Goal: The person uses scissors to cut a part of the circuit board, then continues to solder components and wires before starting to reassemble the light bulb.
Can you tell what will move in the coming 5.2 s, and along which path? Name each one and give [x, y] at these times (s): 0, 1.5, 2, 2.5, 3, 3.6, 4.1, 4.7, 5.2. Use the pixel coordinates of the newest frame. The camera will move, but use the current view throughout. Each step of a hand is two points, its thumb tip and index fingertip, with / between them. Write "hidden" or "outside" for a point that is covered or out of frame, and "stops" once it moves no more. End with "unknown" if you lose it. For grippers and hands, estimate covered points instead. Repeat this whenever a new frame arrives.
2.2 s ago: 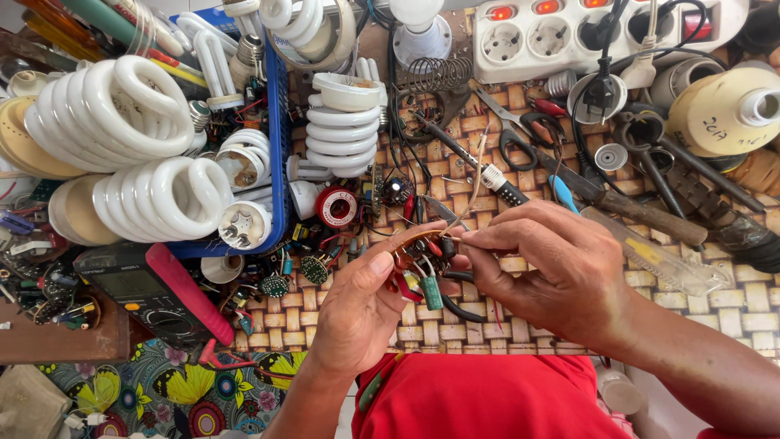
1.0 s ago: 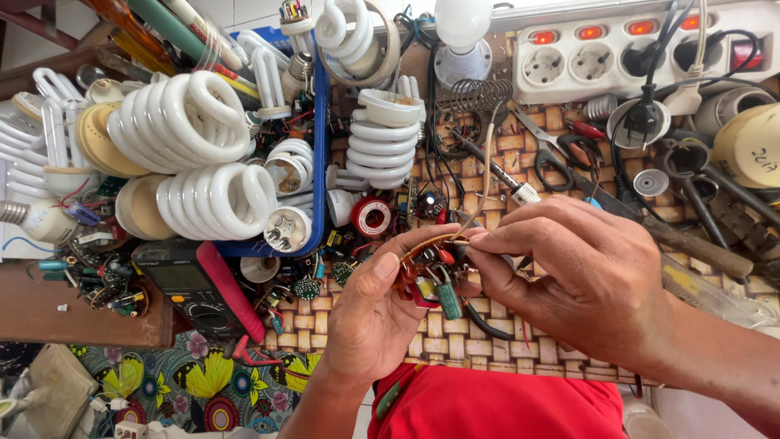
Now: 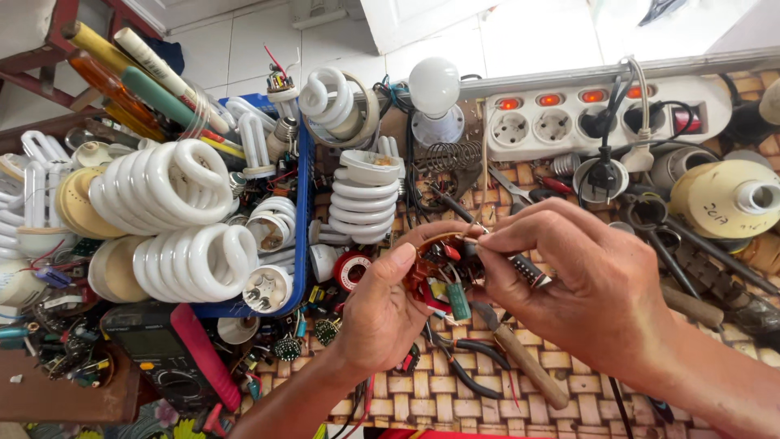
round circuit board: [444, 263] [428, 261] [432, 253] [434, 240] [438, 237] [427, 242] [429, 255] [411, 237] [370, 216]
soldering iron: [522, 265] [522, 265] [522, 265] [522, 265] [522, 265] [522, 265] [522, 265] [522, 265] [505, 251]
beige wire: [485, 165] [515, 181] [469, 185] [473, 173] [470, 152] [458, 213] [451, 202] [423, 168] [382, 140]
left hand: [409, 249]/[466, 230] [444, 287]/[436, 218] [474, 292]/[440, 211] [452, 258]/[443, 195] [458, 245]/[447, 212] [457, 254]/[446, 207] [461, 261]/[455, 216] [438, 241]/[435, 212] [396, 211]/[386, 185]
right hand: [483, 247]/[496, 246] [484, 248]/[477, 244] [486, 231]/[468, 231] [488, 213]/[469, 215] [474, 203]/[459, 199] [472, 212]/[466, 194] [456, 222]/[450, 209] [535, 218]/[529, 201] [508, 270]/[524, 242]

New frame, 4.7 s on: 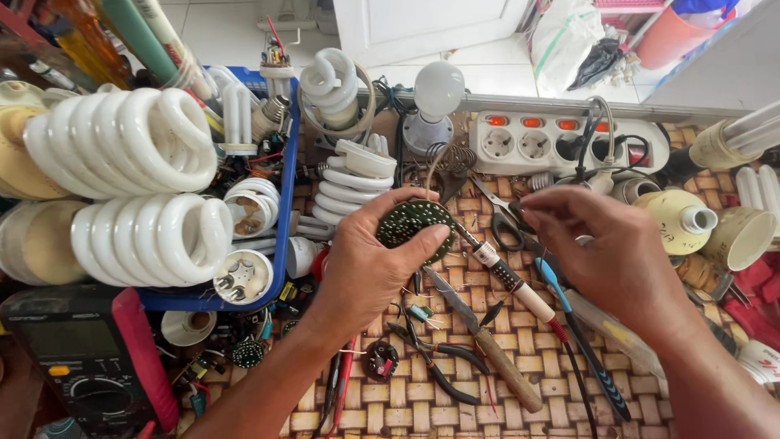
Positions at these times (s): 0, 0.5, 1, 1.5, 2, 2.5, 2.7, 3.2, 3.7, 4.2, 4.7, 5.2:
round circuit board: [416, 229] [379, 202] [376, 199] [386, 209] [388, 212] [389, 212] [387, 213] [386, 214] [386, 215] [386, 218] stops
soldering iron: [486, 255] [490, 255] [512, 256] [522, 250] [524, 249] [528, 247] [529, 247] [532, 248] [529, 248] [526, 243] [521, 242] [530, 238]
beige wire: [435, 161] [402, 125] [406, 124] [433, 135] [434, 138] [437, 142] [434, 146] [435, 145] [435, 144] [417, 147] [419, 135] [418, 133]
left hand: [444, 233]/[440, 207] [408, 199]/[399, 172] [401, 198]/[396, 174] [411, 209]/[405, 182] [411, 215]/[409, 189] [411, 216]/[410, 195] [409, 217]/[408, 195] [410, 218]/[408, 195] [409, 219]/[407, 193] [409, 219]/[407, 198] [409, 217]/[407, 201] [408, 216]/[404, 206]
right hand: [530, 221]/[525, 205] [489, 275]/[502, 250] [516, 283]/[525, 255] [520, 271]/[540, 247] [521, 270]/[544, 251] [524, 264]/[546, 244] [524, 264]/[548, 242] [528, 266]/[553, 241] [524, 264]/[548, 242] [518, 251]/[545, 241] [515, 249]/[544, 243] [517, 244]/[550, 228]

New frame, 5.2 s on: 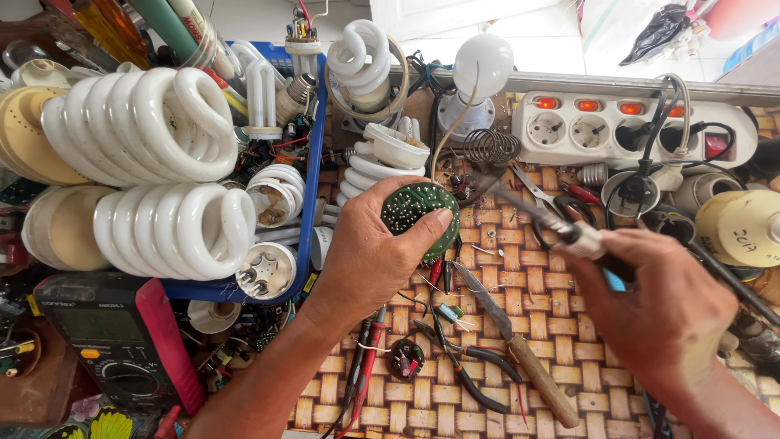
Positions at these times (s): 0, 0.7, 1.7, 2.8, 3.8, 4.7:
round circuit board: [420, 217] [413, 211] [458, 246] [478, 264] [471, 267] [418, 227]
soldering iron: [581, 240] [544, 235] [539, 246] [539, 246] [539, 246] [550, 253]
beige wire: [461, 118] [455, 118] [505, 171] [535, 191] [524, 209] [473, 151]
left hand: [445, 213]/[440, 200] [441, 216]/[444, 190] [483, 248]/[478, 219] [497, 269]/[501, 243] [492, 262]/[496, 245] [436, 222]/[439, 209]
right hand: [566, 246]/[608, 230] [530, 247]/[559, 224] [511, 284]/[511, 281] [504, 298]/[507, 304] [528, 287]/[529, 277] [560, 281]/[574, 263]

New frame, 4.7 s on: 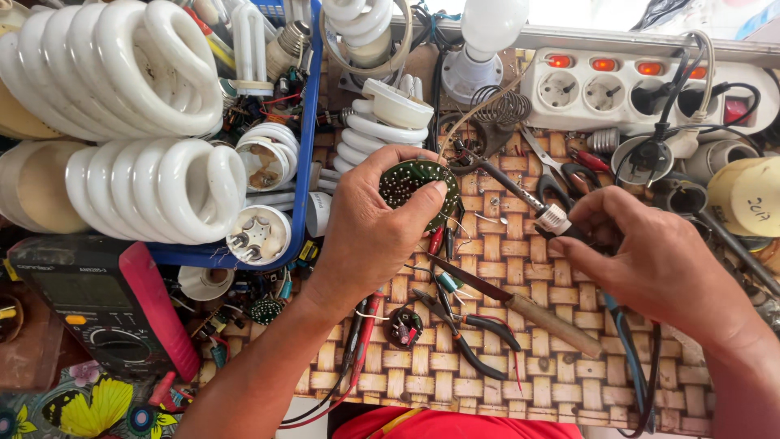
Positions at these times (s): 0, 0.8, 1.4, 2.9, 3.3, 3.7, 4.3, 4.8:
soldering iron: [553, 221] [606, 223] [587, 222] [584, 217] [586, 216] [588, 214] stops
left hand: [437, 184]/[442, 171] [432, 185]/[436, 173] [437, 188]/[446, 177] [441, 188]/[443, 174] [446, 193]/[448, 172] stops
right hand: [562, 250]/[577, 232] [593, 244]/[620, 199] [576, 243]/[596, 208] [568, 228]/[601, 206] [570, 229]/[602, 205] [569, 230]/[603, 203] [568, 228]/[600, 202] [578, 227]/[597, 197]

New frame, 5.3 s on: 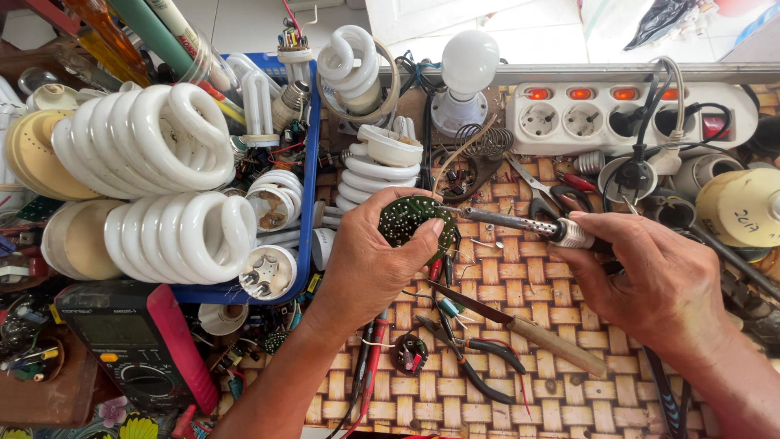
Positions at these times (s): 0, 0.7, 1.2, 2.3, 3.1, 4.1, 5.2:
round circuit board: [417, 223] [419, 232] [401, 223] [437, 256] [388, 273] [431, 303] [486, 343]
soldering iron: [573, 233] [610, 217] [587, 221] [527, 223] stops
beige wire: [463, 148] [466, 153] [437, 138] [499, 167] [381, 164] [393, 199] [482, 255]
left hand: [437, 224]/[440, 208] [443, 226]/[445, 213] [426, 215]/[429, 197] [466, 252]/[471, 228] [369, 216]/[419, 227] [422, 249]/[499, 236] [488, 276]/[535, 262]
right hand: [562, 249]/[580, 218] [594, 228]/[625, 196] [576, 229]/[595, 209] [481, 312]/[480, 256] [482, 390]/[473, 368] [480, 389]/[539, 260] [466, 373]/[494, 292]

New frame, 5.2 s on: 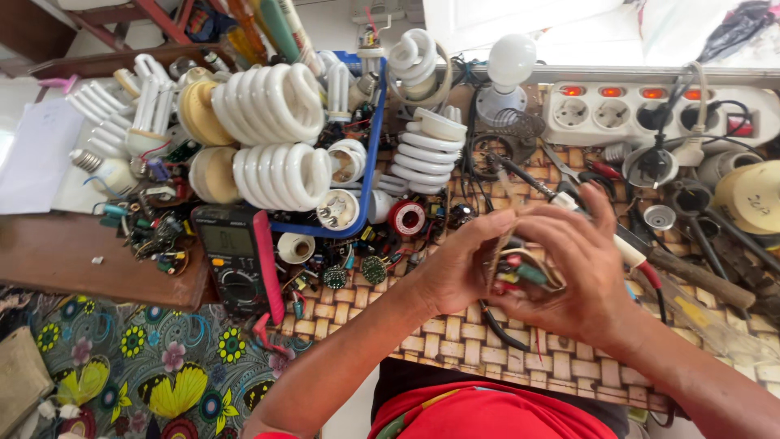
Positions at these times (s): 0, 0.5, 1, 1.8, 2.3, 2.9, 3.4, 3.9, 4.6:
round circuit board: [507, 268] [501, 251] [484, 226] [480, 219] [473, 211] [475, 209] [475, 209] [476, 214] [489, 218]
beige wire: [509, 201] [510, 176] [473, 145] [472, 153] [464, 134] [477, 140] [475, 143] [471, 144] [424, 190]
left hand: [513, 214]/[553, 211] [479, 237]/[517, 214] [470, 210]/[494, 206] [460, 180]/[498, 194] [455, 179]/[491, 196] [461, 175]/[504, 194] [459, 177]/[502, 197] [457, 182]/[493, 205] [455, 220]/[506, 196]
right hand: [489, 292]/[516, 226] [490, 278]/[513, 210] [478, 266]/[494, 179] [521, 261]/[530, 199] [539, 211]/[533, 191] [535, 192]/[528, 190] [537, 189]/[532, 187] [525, 197]/[516, 196] [543, 251]/[524, 195]

